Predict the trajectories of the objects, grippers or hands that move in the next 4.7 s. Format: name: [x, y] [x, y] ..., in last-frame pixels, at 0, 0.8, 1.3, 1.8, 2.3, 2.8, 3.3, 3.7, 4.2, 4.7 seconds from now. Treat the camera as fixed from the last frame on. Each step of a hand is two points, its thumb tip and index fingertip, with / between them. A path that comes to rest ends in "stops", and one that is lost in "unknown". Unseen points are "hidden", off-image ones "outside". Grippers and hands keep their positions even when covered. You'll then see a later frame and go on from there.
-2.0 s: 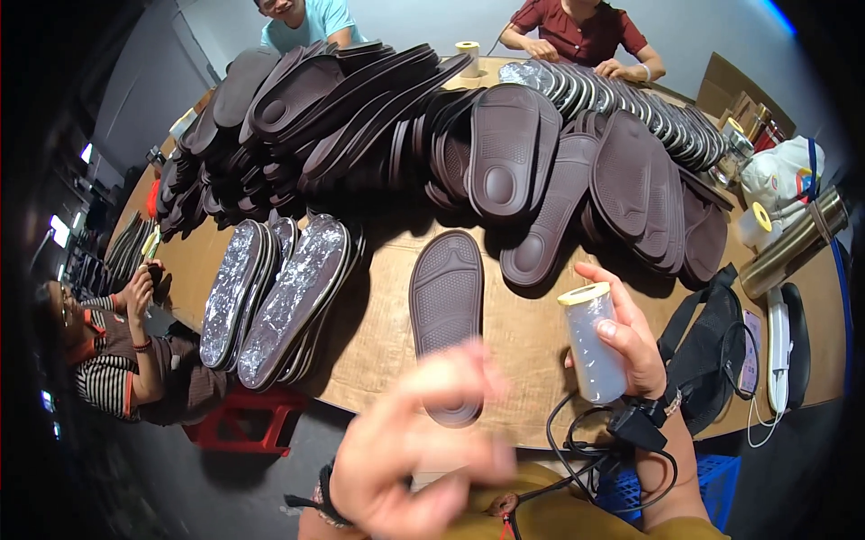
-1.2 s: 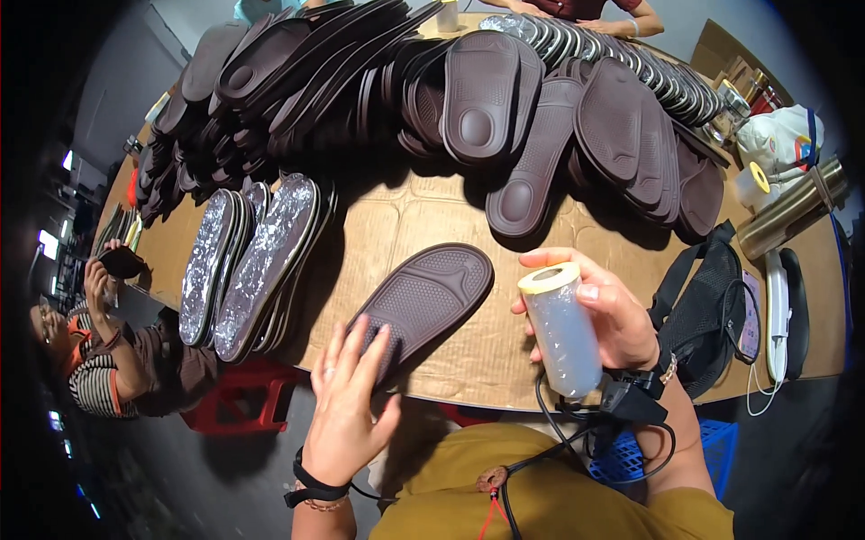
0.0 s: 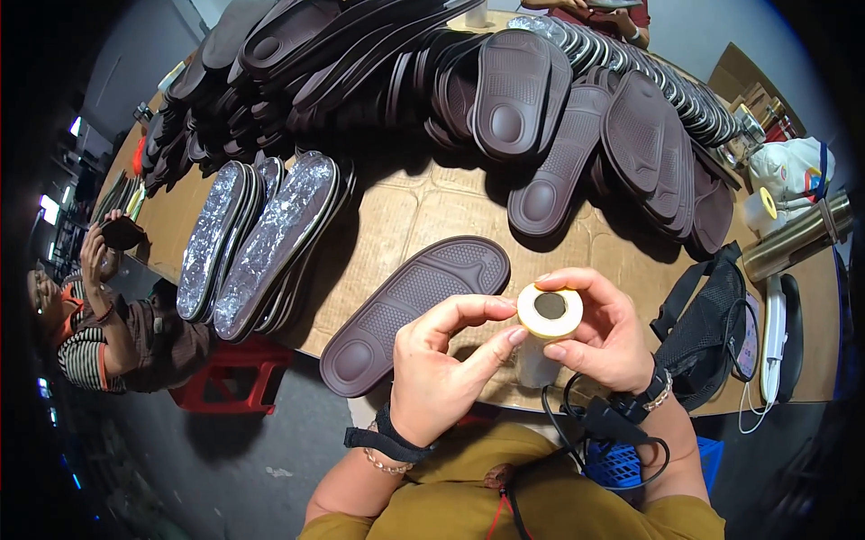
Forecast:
dark brown shoe sole: [409, 308] [409, 308] [409, 308] [409, 308] [407, 305] [444, 326] [444, 338] [431, 335] [439, 343] [442, 343]
roll of clear masking film with yellow tape edge: [546, 331] [547, 332] [548, 332] [565, 342] [577, 339] [579, 354] [551, 379] [539, 388] [549, 387] [549, 395]
left hand: [517, 333]/[506, 308] [512, 329]/[512, 314] [507, 327]/[507, 326] [501, 313]/[501, 316] [407, 318]/[369, 252] [424, 351]/[428, 319] [460, 366]/[473, 315] [468, 366]/[464, 354] [465, 346]/[454, 345] [467, 342]/[454, 345]
right hand: [543, 354]/[541, 277] [543, 361]/[540, 282] [542, 355]/[540, 284] [538, 347]/[546, 291] [563, 322]/[564, 281] [566, 350]/[560, 308] [530, 369]/[521, 330] [517, 382]/[507, 338] [531, 379]/[533, 332] [523, 395]/[523, 344]

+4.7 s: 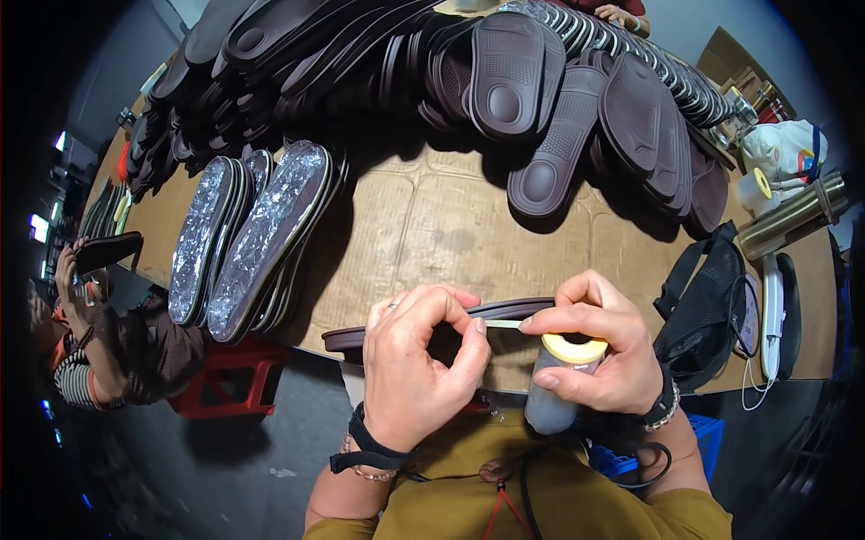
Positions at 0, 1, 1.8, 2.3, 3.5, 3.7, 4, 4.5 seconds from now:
dark brown shoe sole: [449, 331] [453, 330] [454, 331] [448, 329] [468, 308] stops
roll of clear masking film with yellow tape edge: [564, 378] [560, 360] [560, 358] [558, 356] [576, 368] [581, 365] [585, 363] [585, 358]
left hand: [475, 328]/[462, 332] [477, 324]/[463, 330] [478, 326]/[463, 331] [469, 324]/[450, 327] [452, 346]/[491, 329] [448, 348]/[487, 332] [449, 348]/[490, 333] [452, 348]/[493, 338]
right hand: [536, 380]/[534, 327] [532, 357]/[531, 316] [531, 355]/[532, 315] [525, 348]/[533, 311] [554, 348]/[570, 317] [556, 343]/[575, 320] [561, 332]/[583, 318] [563, 327]/[588, 312]

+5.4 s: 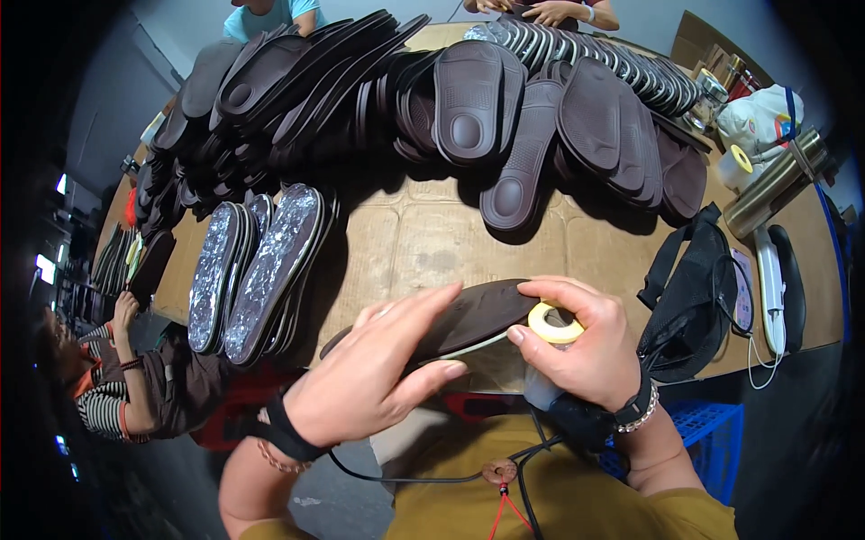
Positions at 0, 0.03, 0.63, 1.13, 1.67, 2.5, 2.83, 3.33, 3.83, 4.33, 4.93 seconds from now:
dark brown shoe sole: [453, 324] [455, 325] [456, 318] [459, 305] [467, 305] [468, 306] [468, 309] [462, 324] [432, 345] [428, 353] [424, 365]
roll of clear masking film with yellow tape edge: [551, 348] [550, 349] [555, 345] [583, 283] [576, 275] [607, 270] [597, 265] [591, 290] [564, 334] [562, 301] [536, 315]
left hand: [445, 370]/[446, 284] [450, 368]/[449, 281] [458, 383]/[483, 263] [468, 369]/[478, 245] [472, 374]/[481, 245] [485, 367]/[488, 244] [486, 376]/[491, 246] [487, 402]/[508, 255] [479, 411]/[468, 287] [476, 423]/[465, 297] [474, 445]/[475, 325]
right hand: [514, 333]/[525, 293] [510, 336]/[523, 294] [514, 378]/[521, 273] [533, 302]/[568, 231] [530, 287]/[561, 227] [552, 303]/[587, 218] [547, 286]/[585, 217] [539, 321]/[574, 234] [525, 390]/[542, 268] [515, 340]/[544, 230] [498, 351]/[513, 257]

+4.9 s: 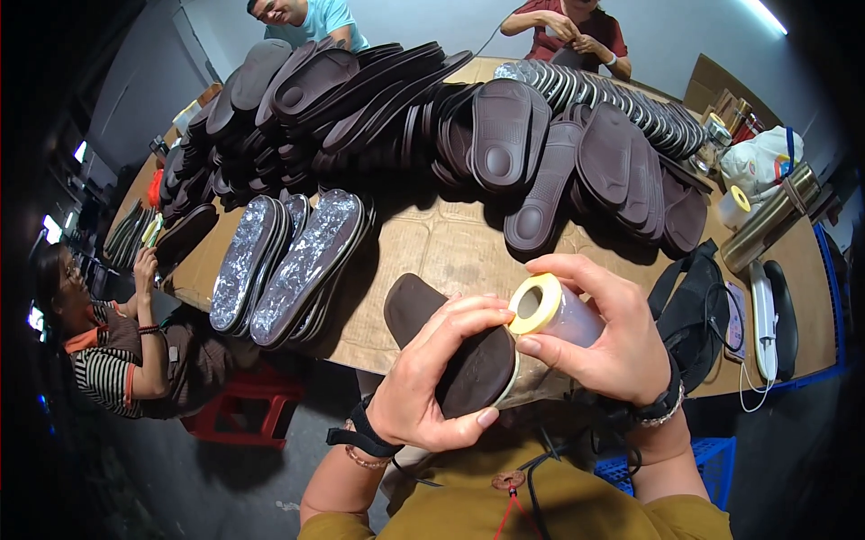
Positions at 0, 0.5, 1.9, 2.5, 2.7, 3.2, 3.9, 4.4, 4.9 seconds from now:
dark brown shoe sole: [457, 351] [435, 373] [438, 340] [440, 326] [447, 322] [450, 322] [447, 320] [448, 311] [446, 311]
roll of clear masking film with yellow tape edge: [556, 312] [514, 379] [500, 349] [497, 362] [497, 360] [494, 337] [492, 339] [490, 341] [491, 302]
left hand: [495, 425]/[502, 321] [470, 458]/[441, 347] [462, 437]/[462, 353] [471, 403]/[453, 355] [466, 404]/[452, 356] [468, 403]/[451, 349] [469, 393]/[443, 344] [467, 376]/[437, 341] [465, 375]/[439, 337]
right hand: [522, 341]/[539, 265] [488, 422]/[485, 350] [484, 379]/[485, 318] [486, 395]/[487, 337] [483, 398]/[489, 334] [487, 360]/[492, 313] [486, 358]/[492, 313] [478, 376]/[482, 317] [476, 327]/[489, 279]

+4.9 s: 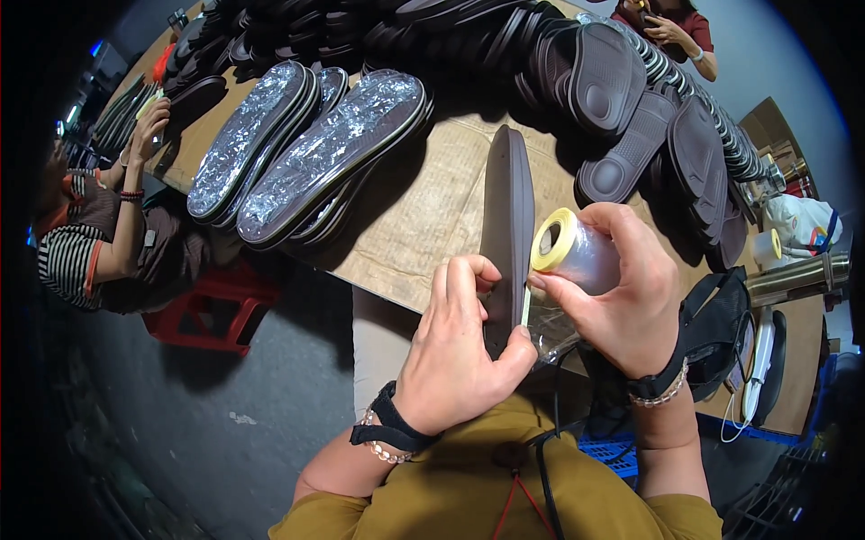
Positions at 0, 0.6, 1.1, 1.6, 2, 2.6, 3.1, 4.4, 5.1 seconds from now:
roll of clear masking film with yellow tape edge: [576, 252] [565, 251] [565, 246] [571, 214] [565, 215] [556, 205] [569, 189] [558, 189] [565, 168]
left hand: [510, 329]/[491, 275] [513, 323]/[485, 260] [517, 285]/[475, 208] [520, 296]/[479, 214] [518, 297]/[478, 213] [518, 250]/[468, 183] [519, 259]/[480, 185] [512, 228]/[467, 162] [521, 234]/[474, 170]
right hand: [544, 276]/[585, 224] [542, 271]/[578, 227] [535, 280]/[558, 206] [537, 240]/[577, 190] [530, 242]/[570, 189] [521, 236]/[559, 180] [539, 225]/[564, 177] [539, 214]/[563, 160] [539, 190]/[559, 141]

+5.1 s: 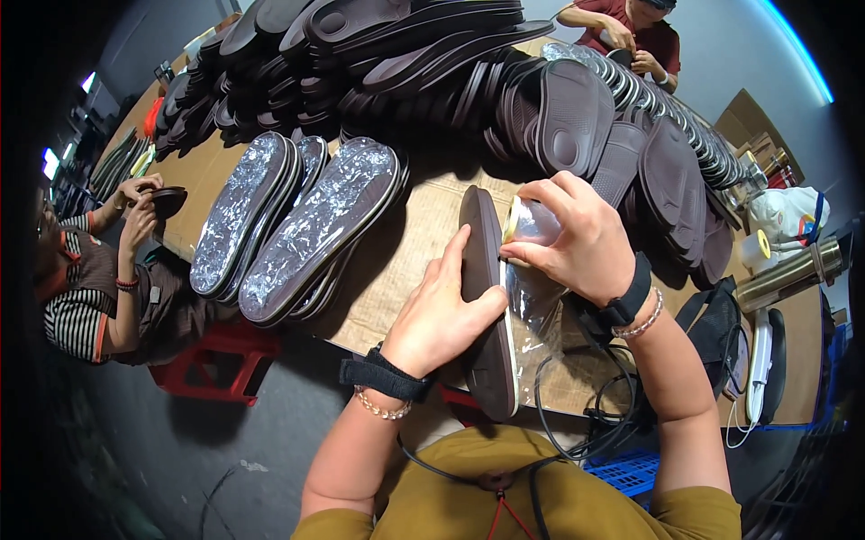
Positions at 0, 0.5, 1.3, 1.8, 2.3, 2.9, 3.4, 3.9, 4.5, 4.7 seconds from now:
dark brown shoe sole: [488, 300] [487, 300] [489, 302] [479, 342] [477, 383] stops
roll of clear masking film with yellow tape edge: [535, 224] [528, 224] [530, 226] [538, 269] [545, 308] [535, 289] [532, 288] [539, 260] [533, 261] [529, 257]
left hand: [499, 292]/[452, 230] [496, 294]/[454, 234] [497, 261]/[477, 176] [498, 303]/[490, 224] [496, 353]/[492, 264] [496, 354]/[491, 261] [503, 328]/[487, 263] [506, 329]/[494, 266] [501, 321]/[498, 256] [493, 293]/[485, 258]
right hand: [513, 248]/[527, 199] [511, 247]/[524, 194] [513, 249]/[529, 200] [512, 292]/[532, 244] [525, 337]/[528, 275] [520, 312]/[532, 255] [518, 315]/[528, 252] [521, 281]/[534, 228] [520, 282]/[530, 230] [515, 276]/[526, 223]

